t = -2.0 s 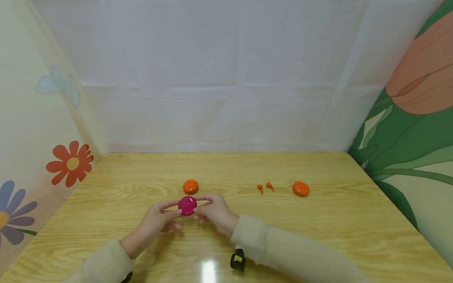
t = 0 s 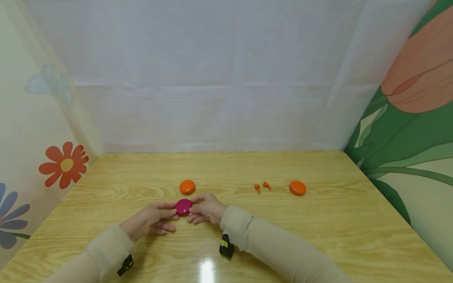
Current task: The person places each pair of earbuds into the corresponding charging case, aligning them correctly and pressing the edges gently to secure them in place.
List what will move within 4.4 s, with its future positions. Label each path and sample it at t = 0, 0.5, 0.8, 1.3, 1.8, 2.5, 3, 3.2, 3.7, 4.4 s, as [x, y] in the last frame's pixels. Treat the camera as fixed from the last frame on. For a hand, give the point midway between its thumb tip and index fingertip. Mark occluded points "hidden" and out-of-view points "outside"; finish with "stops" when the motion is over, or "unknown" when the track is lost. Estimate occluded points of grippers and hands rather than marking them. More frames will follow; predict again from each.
left hand: [178, 211] [175, 211] [172, 210] [171, 206] [196, 214] [219, 216] [236, 217] [243, 216] [255, 213] [270, 208]
right hand: [190, 208] [191, 209] [192, 209] [205, 204] [230, 203] [251, 204] [266, 201] [272, 200] [283, 199] [298, 194]

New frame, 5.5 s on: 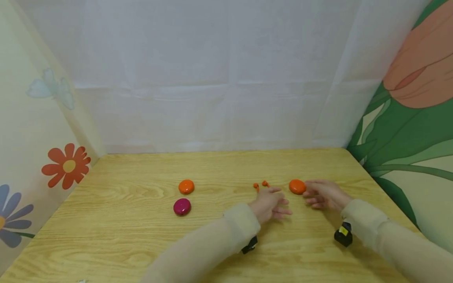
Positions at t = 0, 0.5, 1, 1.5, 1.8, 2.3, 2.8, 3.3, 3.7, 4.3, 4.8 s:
orange round charging case: [297, 186] [297, 186] [296, 187] [298, 193] [294, 196] [282, 198] [270, 202] [258, 203] [247, 204] [235, 202] [232, 203]
left hand: [287, 193] [291, 190] [298, 192] [300, 197] [297, 201] [286, 205] [274, 209] [260, 208] [250, 210] [239, 207] [235, 207]
right hand: [311, 186] [308, 186] [307, 188] [306, 194] [303, 197] [291, 197] [280, 201] [268, 201] [255, 200] [241, 198] [238, 195]

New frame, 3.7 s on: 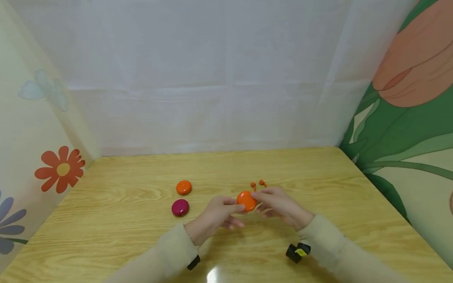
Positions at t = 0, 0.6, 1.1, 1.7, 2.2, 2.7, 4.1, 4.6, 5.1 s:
orange round charging case: [246, 201] [235, 200] [232, 201] [224, 198] [221, 199] [224, 201] stops
left hand: [248, 208] [238, 206] [234, 205] [225, 203] [222, 204] [224, 206] stops
right hand: [253, 198] [240, 197] [237, 194] [263, 184] [267, 182] [267, 182] [266, 183] [270, 179] [267, 176]

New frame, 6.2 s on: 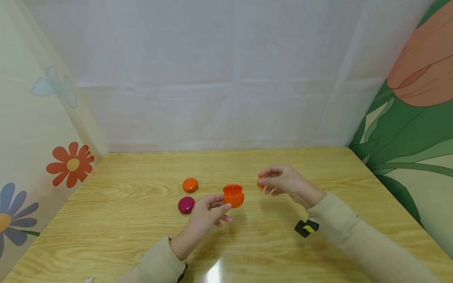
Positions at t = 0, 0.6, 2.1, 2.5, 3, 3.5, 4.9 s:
orange earbud: [261, 180] [251, 183] hidden hidden [238, 181] [236, 184] [235, 187]
right hand: [261, 181] [251, 184] [234, 192] [233, 194] [239, 183] [237, 188] [263, 178]

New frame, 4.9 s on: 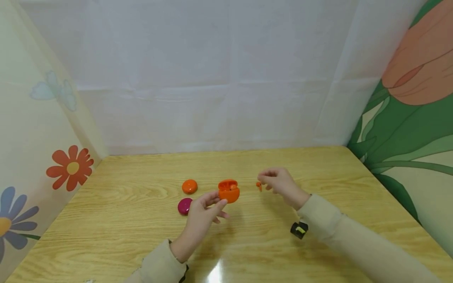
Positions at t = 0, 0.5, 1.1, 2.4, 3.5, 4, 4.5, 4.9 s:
orange round charging case: [229, 193] [229, 192] [230, 194] [230, 195] [230, 195] [232, 196] [235, 197] [237, 197]
orange earbud: [234, 187] [233, 187] [234, 188] [234, 189] [234, 188] [237, 190] [239, 191] [241, 192]
orange earbud: [259, 185] [259, 185] [259, 185] hidden [254, 191] [254, 185] [245, 185] [238, 186]
right hand: [262, 178] [263, 178] [260, 183] [262, 188] [255, 189] [254, 182] [245, 181] [238, 183]

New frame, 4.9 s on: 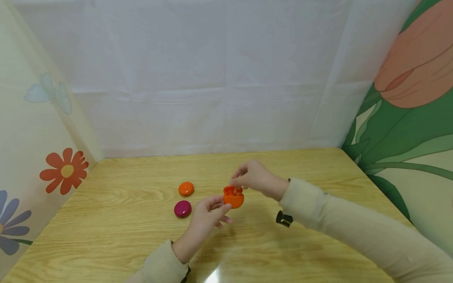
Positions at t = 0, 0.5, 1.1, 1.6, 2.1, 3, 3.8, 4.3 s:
orange round charging case: [234, 199] [233, 198] [231, 198] [230, 195] [229, 195] [215, 199] [198, 213] [187, 224]
orange earbud: [234, 188] [230, 190] [227, 190] [225, 190] [225, 190] hidden hidden hidden
left hand: [233, 202] [233, 200] [230, 200] [230, 199] [230, 198] [216, 203] [195, 219] [184, 230]
right hand: [235, 185] [231, 186] [227, 190] [234, 182] [234, 183] [223, 198] [205, 214] [195, 227]

